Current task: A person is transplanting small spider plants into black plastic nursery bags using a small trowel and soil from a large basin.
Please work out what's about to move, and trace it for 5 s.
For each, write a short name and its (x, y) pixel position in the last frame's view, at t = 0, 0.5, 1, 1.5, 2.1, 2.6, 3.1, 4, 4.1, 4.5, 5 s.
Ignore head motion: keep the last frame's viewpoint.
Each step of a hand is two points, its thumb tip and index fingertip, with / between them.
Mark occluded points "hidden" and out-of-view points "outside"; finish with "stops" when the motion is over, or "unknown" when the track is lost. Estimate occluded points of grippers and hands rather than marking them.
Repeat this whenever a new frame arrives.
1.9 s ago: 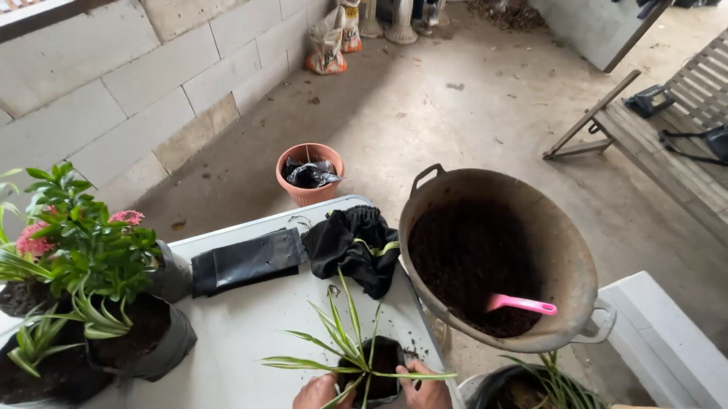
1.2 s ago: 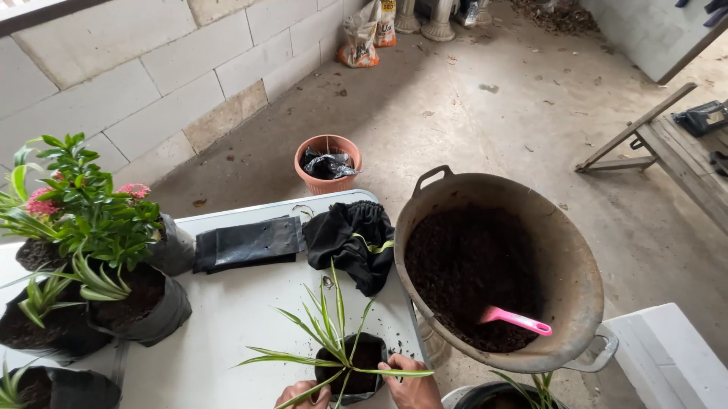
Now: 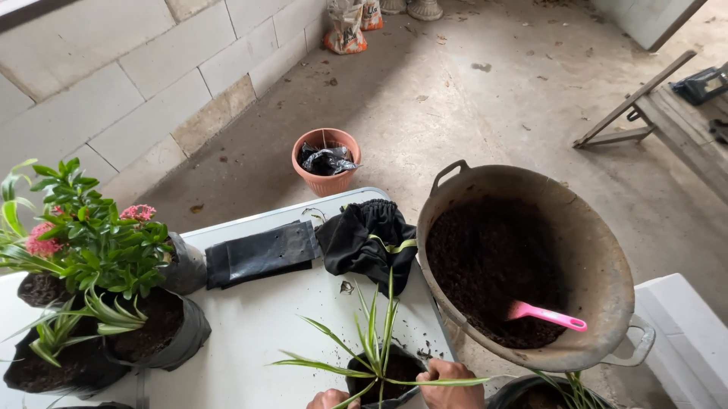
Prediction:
small pink trowel: (539, 312) (539, 312) (539, 312) (539, 312) (539, 312) (539, 312) (528, 309) (480, 269) (482, 274) (490, 291) (487, 287)
small striped spider plant: (373, 368) (372, 372) (370, 367) (376, 355) (392, 373) (388, 387) (382, 380) (380, 373) (378, 373) stops
left hand: (356, 393)/(353, 407) (349, 392)/outside (371, 380)/(352, 352) (389, 381)/(376, 351) (383, 407)/(371, 355) (398, 380)/(409, 370) (408, 366)/(415, 365) (400, 357)/(409, 361) (399, 358)/(408, 362) (398, 361)/(407, 369) (400, 360)/(409, 368)
right hand: (428, 376)/(437, 386) (424, 380)/(431, 390) (389, 392)/(398, 345) (386, 369)/(382, 364) (372, 377)/(372, 370) outside/(429, 349) (519, 310)/(528, 301) (489, 273)/(481, 275) (490, 276)/(478, 279) (498, 291)/(485, 285) (491, 292)/(482, 286)

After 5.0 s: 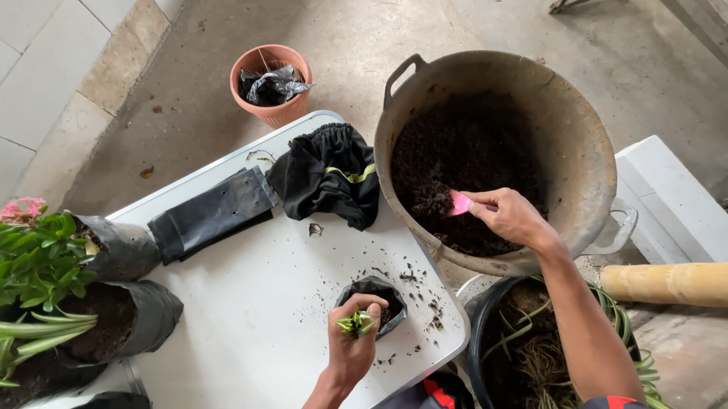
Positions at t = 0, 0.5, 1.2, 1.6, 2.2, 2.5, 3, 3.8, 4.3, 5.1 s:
small pink trowel: (463, 202) (466, 201) (467, 260) (420, 316) (390, 315) (393, 313) (403, 296) (399, 301) (365, 285) (389, 307)
small striped spider plant: (355, 324) (349, 318) (330, 289) (348, 271) (352, 279) (349, 280) (357, 289) (351, 296) (345, 324) (330, 326)
left hand: (375, 304)/(387, 308) (371, 298)/(383, 299) (350, 273)/(366, 279) (365, 261)/(378, 268) (369, 269)/(379, 271) (365, 268)/(376, 273) (372, 278)/(379, 280) (368, 283)/(380, 284) (365, 307)/(378, 309) (350, 303)/(366, 302)
right hand: (466, 207)/(457, 201) (474, 203)/(462, 192) (475, 273)/(460, 244) (427, 321)/(422, 306) (397, 303)/(414, 314) (402, 306)/(416, 308) (411, 303)/(403, 280) (406, 307)/(413, 299) (390, 291)/(386, 289) (425, 319)/(401, 308)

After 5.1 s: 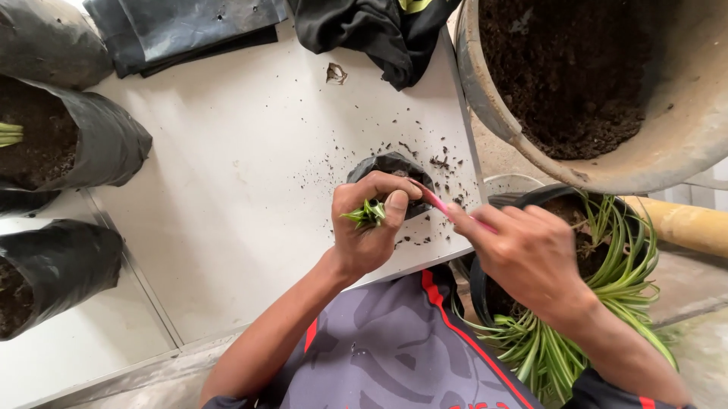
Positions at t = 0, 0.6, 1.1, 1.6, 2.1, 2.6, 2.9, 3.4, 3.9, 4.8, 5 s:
small pink trowel: (432, 199) (436, 200) (425, 191) (439, 197) (440, 202) (457, 201) (489, 207) (605, 106) (569, 101) (554, 106) (555, 105)
small striped spider plant: (367, 214) (351, 224) (349, 238) (369, 208) (376, 205) (394, 204) (387, 205) (387, 210) (390, 216) (378, 201) (378, 200)
left hand: (403, 189)/(421, 192) (384, 198)/(404, 202) (382, 215)/(399, 219) (401, 184)/(422, 191) (407, 182)/(425, 188) (422, 180)/(439, 187) (415, 187)/(432, 190) (422, 195)/(434, 200) (427, 204)/(438, 209) (412, 190)/(427, 195) (413, 189)/(426, 193)
right hand: (473, 221)/(446, 203) (474, 218)/(446, 212) (465, 204)/(441, 203) (469, 215)/(444, 202) (481, 224)/(450, 212) (501, 213)/(467, 195) (514, 227)/(504, 194) (602, 126)/(616, 106) (582, 105)/(572, 96) (566, 110)/(565, 104) (566, 106)/(565, 106)

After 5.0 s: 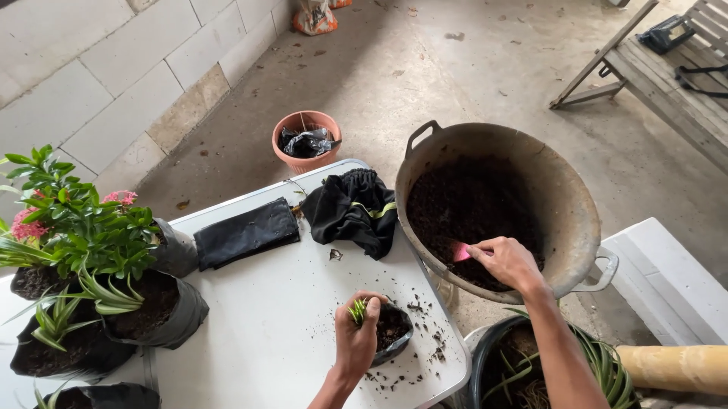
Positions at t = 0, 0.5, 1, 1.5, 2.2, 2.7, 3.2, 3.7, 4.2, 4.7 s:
small pink trowel: (464, 251) (469, 255) (471, 239) (488, 237) (473, 321) (438, 339) (418, 326) (406, 320) (406, 320) (417, 318)
small striped spider plant: (357, 311) (362, 309) (366, 304) (363, 299) (361, 302) (357, 304) (361, 292) (358, 288) (357, 292) (358, 296)
left hand: (378, 300)/(389, 305) (381, 297)/(392, 308) (385, 299)/(394, 308) (381, 294)/(393, 303) (378, 295)/(390, 302) (371, 295)/(382, 303) (375, 296)/(382, 301) (371, 293)/(367, 306) (374, 293)/(376, 301) (373, 296)/(375, 306)
right hand: (465, 249)/(473, 252) (467, 253)/(473, 252) (478, 237)/(482, 239) (495, 241)/(500, 237) (478, 334)/(479, 314) (438, 353)/(447, 328) (421, 342)/(420, 314) (403, 334)/(415, 311) (412, 327)/(404, 316) (426, 324)/(418, 314)

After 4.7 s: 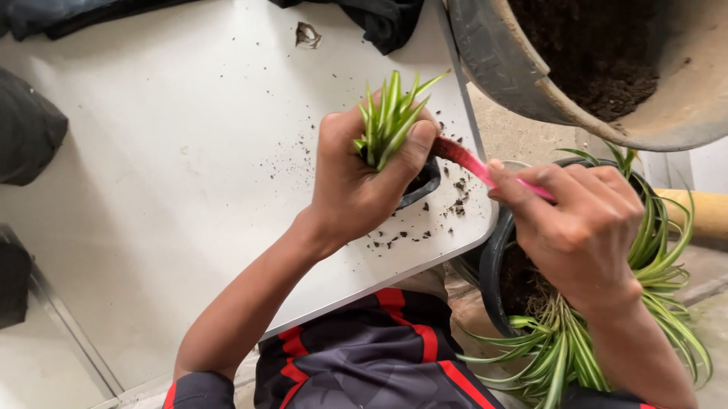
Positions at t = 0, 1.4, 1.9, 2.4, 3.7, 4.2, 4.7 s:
small pink trowel: (475, 167) (423, 211) (435, 178) (447, 143) outside outside outside
small striped spider plant: (389, 123) (398, 116) (424, 162) (412, 171) (373, 164) (371, 159) (381, 163)
left hand: (431, 127)/(425, 147) (427, 127)/(395, 151) (447, 165)/(438, 170) (449, 169)/(456, 174) (430, 157)/(427, 180) (429, 153)/(427, 178) (438, 153)/(436, 179)
right hand: (487, 178)/(483, 162) (454, 209)/(442, 191) (503, 164)/(465, 148) (506, 134)/(474, 148) outside outside outside

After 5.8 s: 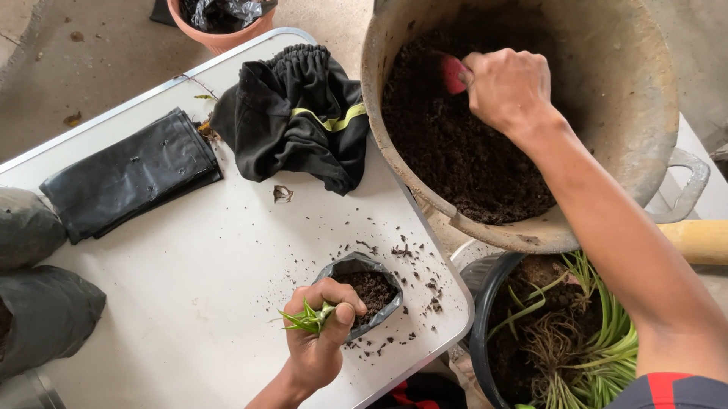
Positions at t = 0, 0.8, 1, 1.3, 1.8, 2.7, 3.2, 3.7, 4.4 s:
small pink trowel: (455, 75) (449, 103) (453, 100) (459, 95) (491, 88) (408, 324) (390, 311) (389, 323) (383, 320)
small striped spider plant: (308, 319) (314, 322) (312, 320) (311, 320) (314, 308) (340, 267) (362, 266) (342, 279) (336, 287)
left hand: (346, 305)/(360, 314) (351, 308)/(365, 317) (350, 305)/(364, 312) (350, 305)/(365, 312) (349, 300)/(368, 305) (361, 279)/(375, 291) (377, 281)/(387, 290) (363, 294)/(370, 308) (360, 290)/(373, 297)
right hand: (464, 73)/(472, 81) (463, 97)/(457, 94) (461, 96)/(459, 89) (470, 82)/(465, 96) (511, 80)/(512, 105) (424, 335)/(402, 304) (398, 310)/(409, 313) (410, 324)/(403, 309) (400, 322)/(390, 302)

